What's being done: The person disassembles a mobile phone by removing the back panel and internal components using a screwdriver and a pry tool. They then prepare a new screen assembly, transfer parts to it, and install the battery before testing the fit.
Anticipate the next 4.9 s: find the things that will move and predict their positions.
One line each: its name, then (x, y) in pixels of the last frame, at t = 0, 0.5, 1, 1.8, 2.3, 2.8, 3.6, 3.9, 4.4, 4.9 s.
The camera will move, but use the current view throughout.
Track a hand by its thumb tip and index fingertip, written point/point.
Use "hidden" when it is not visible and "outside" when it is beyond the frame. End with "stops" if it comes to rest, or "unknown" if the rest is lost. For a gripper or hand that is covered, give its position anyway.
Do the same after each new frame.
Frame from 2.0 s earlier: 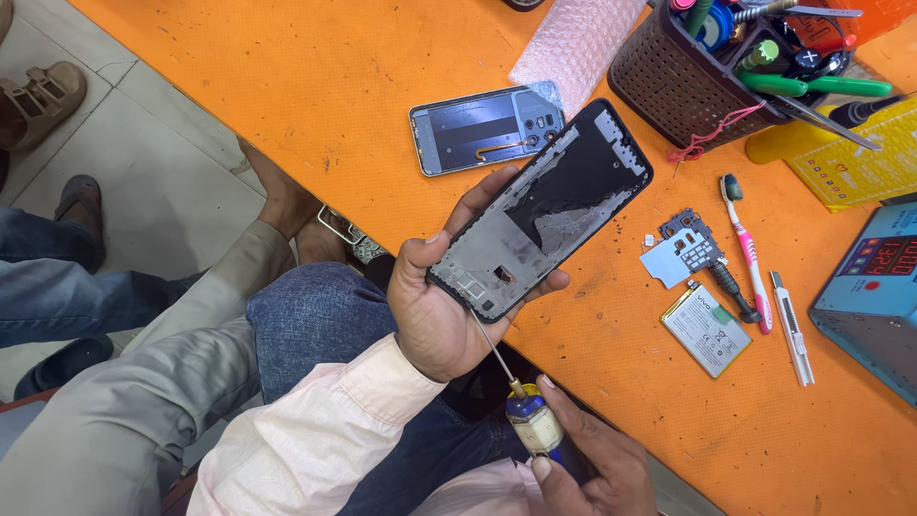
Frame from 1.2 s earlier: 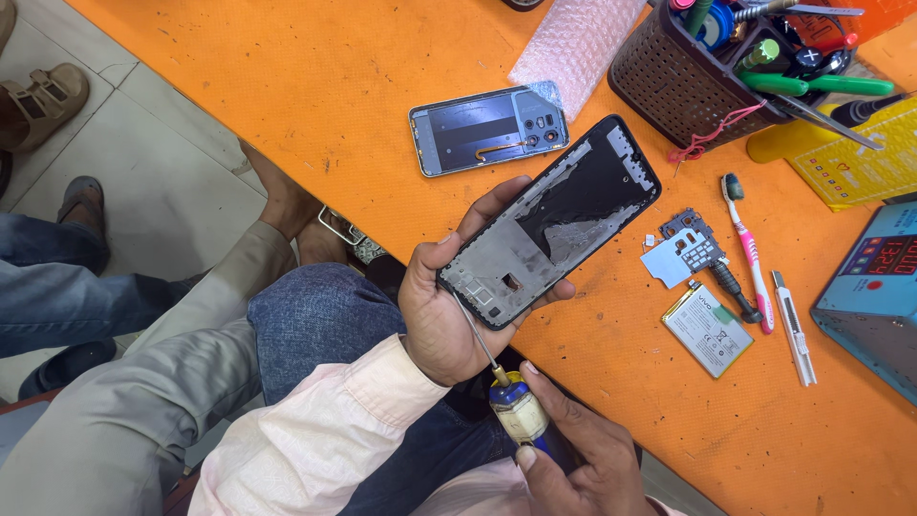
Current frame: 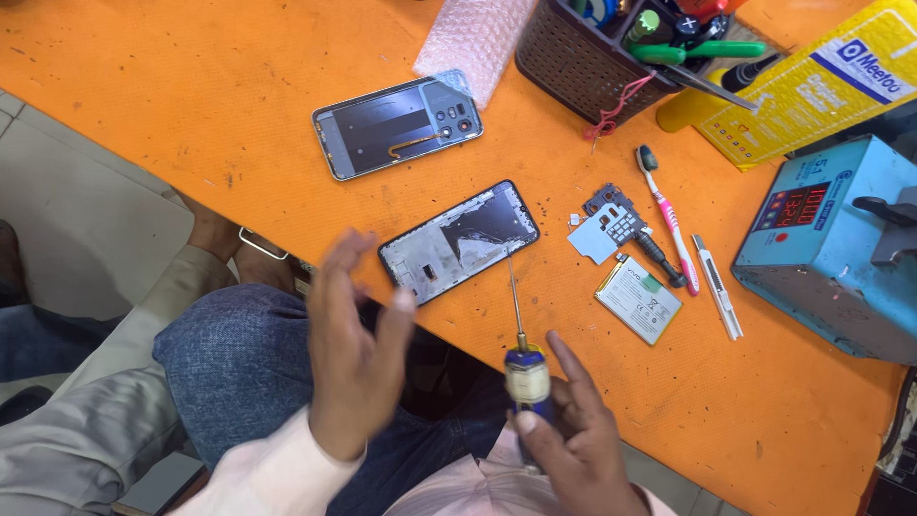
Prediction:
black and gray phone frame: (458, 244) (458, 244) (458, 244) (458, 244) (465, 234) (494, 293) (489, 287) (500, 285) (495, 290) (496, 293)
blue electric screwdriver tool: (527, 387) (477, 479) (559, 429) (663, 364) (768, 359) (792, 381) stops
silver utility knife: (716, 287) (716, 287) (716, 287) (716, 287) (716, 287) (716, 287) (711, 255) (723, 269) (602, 303) hidden
black adhesive film: (484, 225) (484, 225) (484, 225) (484, 225) (486, 217) (526, 283) (519, 289) (528, 287) (514, 283) (516, 287)
left hand: (398, 304)/(359, 249) (498, 505)/(501, 463) outside (524, 402)/(511, 335) (448, 294)/(429, 202) (463, 340)/(472, 250) (440, 293)/(424, 259) (464, 318)/(446, 253) (502, 342)/(486, 258) (496, 343)/(492, 259)
right hand: (527, 420)/(556, 344) (557, 457)/(563, 441) (621, 455)/(626, 446) (652, 381)/(674, 345) (735, 360)/(766, 336) (577, 289)/(591, 266) (713, 288)/(717, 260) (722, 289)/(736, 254) (598, 312)/(593, 282) (566, 275)/(547, 253)

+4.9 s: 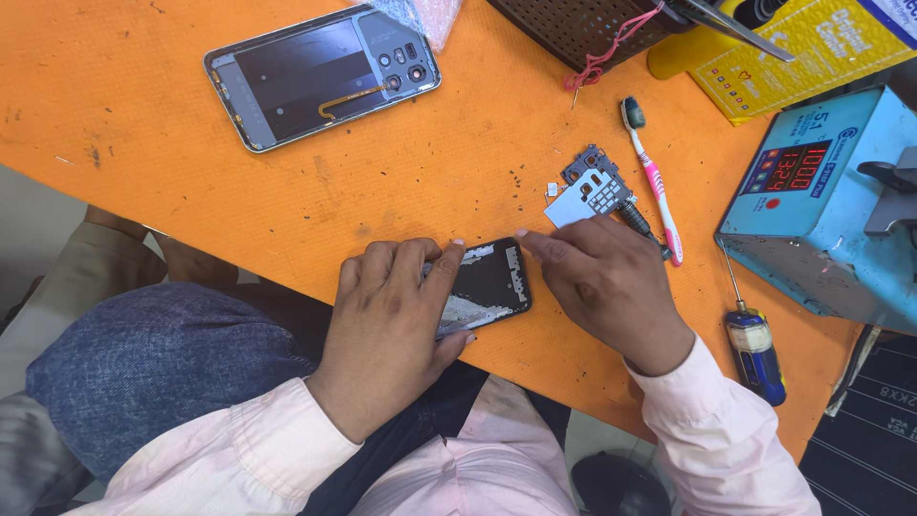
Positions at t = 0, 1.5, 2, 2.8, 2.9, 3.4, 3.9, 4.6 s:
black and gray phone frame: (461, 290) (456, 293) (456, 291) (462, 293) (462, 297) (513, 271) (412, 338) (409, 343)
silver utility knife: hidden (530, 306) (538, 330) (549, 331) (573, 323) (580, 335) (589, 352) (589, 352)
black adhesive film: (484, 280) (481, 282) (480, 282) (483, 284) (484, 287) (548, 296) (435, 381) (421, 392)
left hand: (462, 344)/(455, 246) (471, 345)/(449, 255) (471, 346)/(449, 251) (469, 347)/(450, 255) (466, 349)/(452, 256) (493, 361)/(445, 226) (296, 289)/(464, 242) (322, 358)/(464, 273)
right hand: (542, 261)/(522, 238) (516, 299)/(515, 276) (523, 318)/(522, 296) (546, 336)/(545, 311) (570, 325)/(570, 298) (587, 287)/(567, 275) (498, 339)/(513, 324) (469, 326)/(479, 320)

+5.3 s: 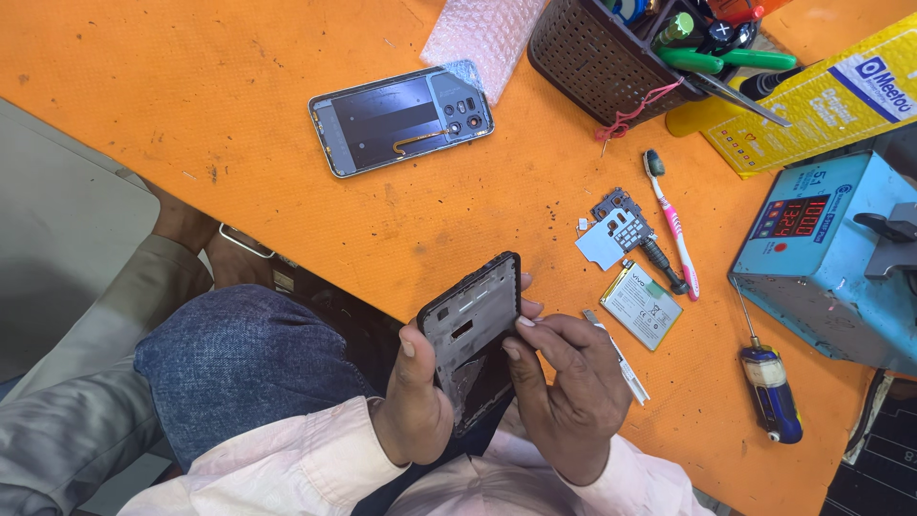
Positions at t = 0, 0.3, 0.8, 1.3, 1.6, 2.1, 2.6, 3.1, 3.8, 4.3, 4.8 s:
black and gray phone frame: (471, 341) (472, 341) (471, 345) (471, 345) (473, 348) (470, 340) (481, 322) (484, 326) (489, 336) (492, 337) (484, 334)
left hand: (393, 333)/(512, 289) (396, 340)/(510, 289) (396, 330)/(511, 293) (386, 334)/(511, 294) (396, 339)/(515, 298) (399, 345)/(507, 291) (434, 324)/(515, 303) (439, 313)/(518, 293) (428, 330)/(520, 295) (429, 317)/(525, 296) (421, 309)/(514, 289)
right hand: (512, 343)/(533, 324) (506, 340)/(520, 329) (505, 337)/(514, 339) (508, 344)/(518, 338) (510, 345)/(517, 344) (509, 341)/(519, 327) (502, 329)/(510, 318) (511, 341)/(518, 329) (510, 349)/(517, 342) (501, 371)/(522, 358) (490, 360)/(504, 358)

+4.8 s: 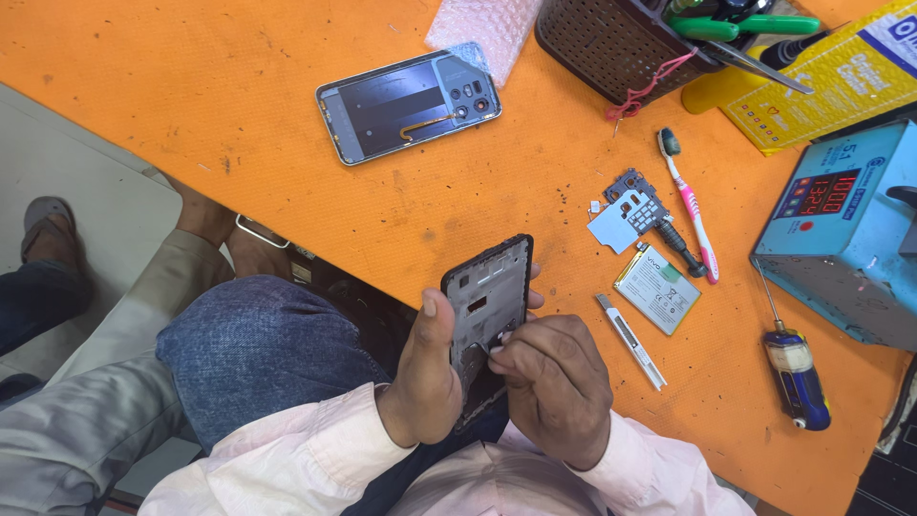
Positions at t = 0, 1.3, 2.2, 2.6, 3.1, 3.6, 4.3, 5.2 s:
black and gray phone frame: (484, 321) (475, 322) (461, 305) (455, 300) (429, 290) (437, 307) (452, 283) (458, 248)
black adhesive film: (487, 365) (487, 350) (483, 389) (479, 391) (462, 443) hidden hidden hidden
left hand: (419, 295)/(517, 276) (412, 254)/(509, 252) (389, 263)/(492, 240) (388, 260)/(482, 232) (342, 250)/(452, 208) (348, 244)/(466, 216) (395, 225)/(460, 215) (455, 373)/(453, 371)
right hand: (493, 347)/(506, 345) (489, 385)/(503, 332) (503, 391)/(508, 384) (461, 421)/(481, 369) (470, 467)/(449, 435) (470, 346)/(473, 324) (463, 334)/(463, 311) (475, 444)/(472, 431)

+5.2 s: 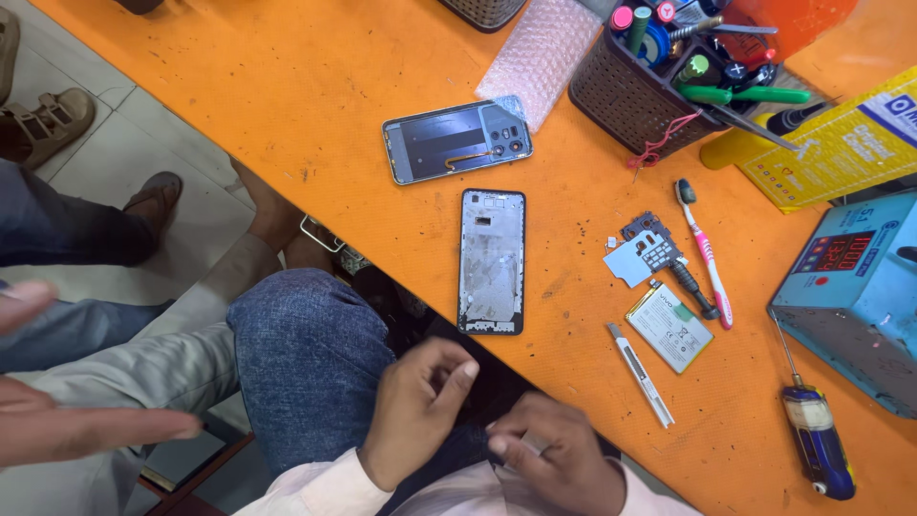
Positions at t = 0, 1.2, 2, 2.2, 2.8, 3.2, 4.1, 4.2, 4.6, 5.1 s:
black and gray phone frame: (491, 261) (490, 314) (469, 330) (472, 329) (478, 331) (482, 326) stops
left hand: (479, 372)/(477, 372) (417, 319)/(438, 270) (384, 282)/(482, 256) (406, 296)/(493, 263) (439, 313)/(502, 270) (438, 315)/(511, 277) (443, 305)/(510, 275) (443, 308)/(511, 275) (461, 311)/(514, 276) (442, 297)/(506, 274)
right hand: (492, 442)/(490, 430) (459, 336)/(447, 269) (490, 307)/(499, 282) (488, 301)/(498, 277) (499, 295)/(505, 285) (502, 303)/(513, 290) (513, 299)/(523, 280) (514, 297)/(522, 282) (517, 291)/(527, 285) (514, 318)/(520, 311)

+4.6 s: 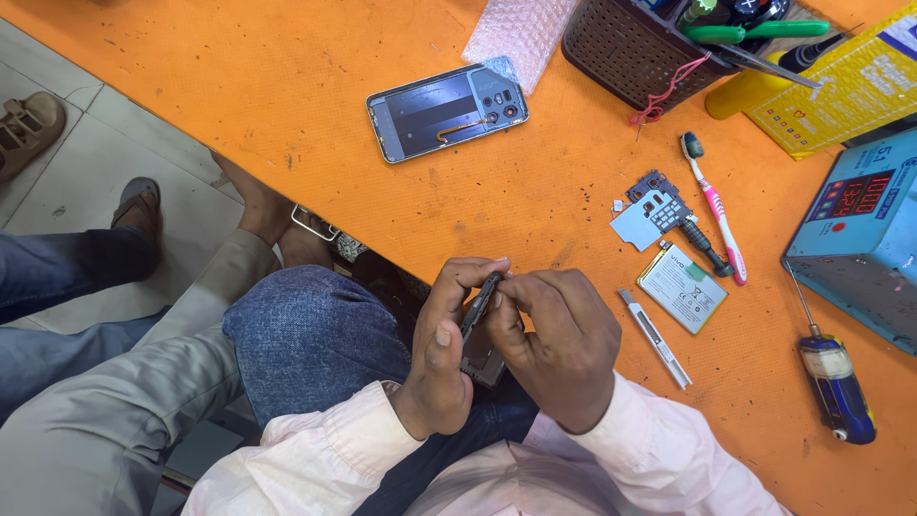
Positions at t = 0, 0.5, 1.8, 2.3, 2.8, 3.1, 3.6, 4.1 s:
black and gray phone frame: (481, 328) (475, 327) (466, 320) (466, 316) (463, 314) stops
left hand: (440, 325)/(501, 272) (419, 310)/(492, 271) (391, 288)/(474, 259) (405, 294)/(477, 261) (412, 295)/(471, 260) (403, 291)/(470, 258) (389, 286)/(463, 255) (402, 291)/(464, 257)
right hand: (505, 289)/(514, 284) (505, 314)/(511, 308) (487, 299)/(499, 287) (480, 295)/(489, 280) (482, 294)/(482, 286) (479, 298)/(484, 284) (481, 298)/(488, 288) (480, 299)/(480, 289)

